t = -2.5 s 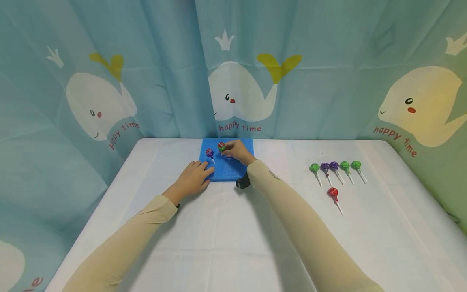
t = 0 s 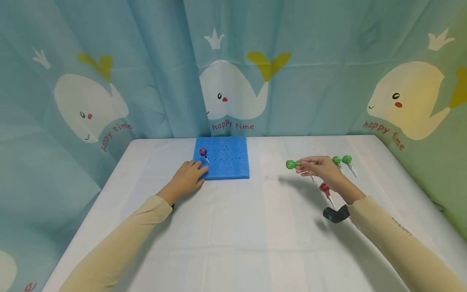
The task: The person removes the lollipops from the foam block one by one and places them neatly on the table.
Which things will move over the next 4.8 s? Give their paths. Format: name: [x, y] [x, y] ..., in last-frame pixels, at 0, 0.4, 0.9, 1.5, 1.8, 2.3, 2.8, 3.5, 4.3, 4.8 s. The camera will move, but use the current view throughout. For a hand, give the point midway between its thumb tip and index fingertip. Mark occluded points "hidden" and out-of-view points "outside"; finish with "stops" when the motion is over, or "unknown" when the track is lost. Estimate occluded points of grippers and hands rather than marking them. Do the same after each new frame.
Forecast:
green lollipop: [292, 165] [316, 171] [335, 180] [337, 185] stops
right hand: [299, 163] [325, 169] [344, 178] [343, 188] [342, 191] [341, 193] [344, 191] [316, 163] [220, 148] [205, 151]

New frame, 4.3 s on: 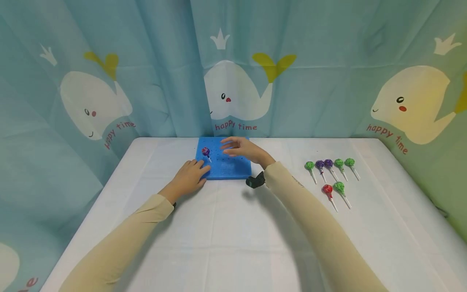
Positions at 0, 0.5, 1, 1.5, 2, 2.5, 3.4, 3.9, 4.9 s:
purple lollipop: [206, 152] [206, 152] [206, 153] [210, 148] [218, 143] [234, 143] [298, 146] [332, 153] [354, 178]
right hand: [222, 148] [207, 151] [207, 156] [208, 152] [214, 148] [231, 149] [296, 156] [332, 164] [357, 189]

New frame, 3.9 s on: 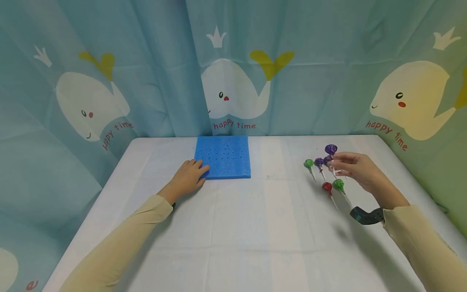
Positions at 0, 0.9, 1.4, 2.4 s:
purple lollipop: [331, 151] [353, 175] [352, 182] [351, 184]
right hand: [331, 162] [357, 186] [356, 191] [358, 193]

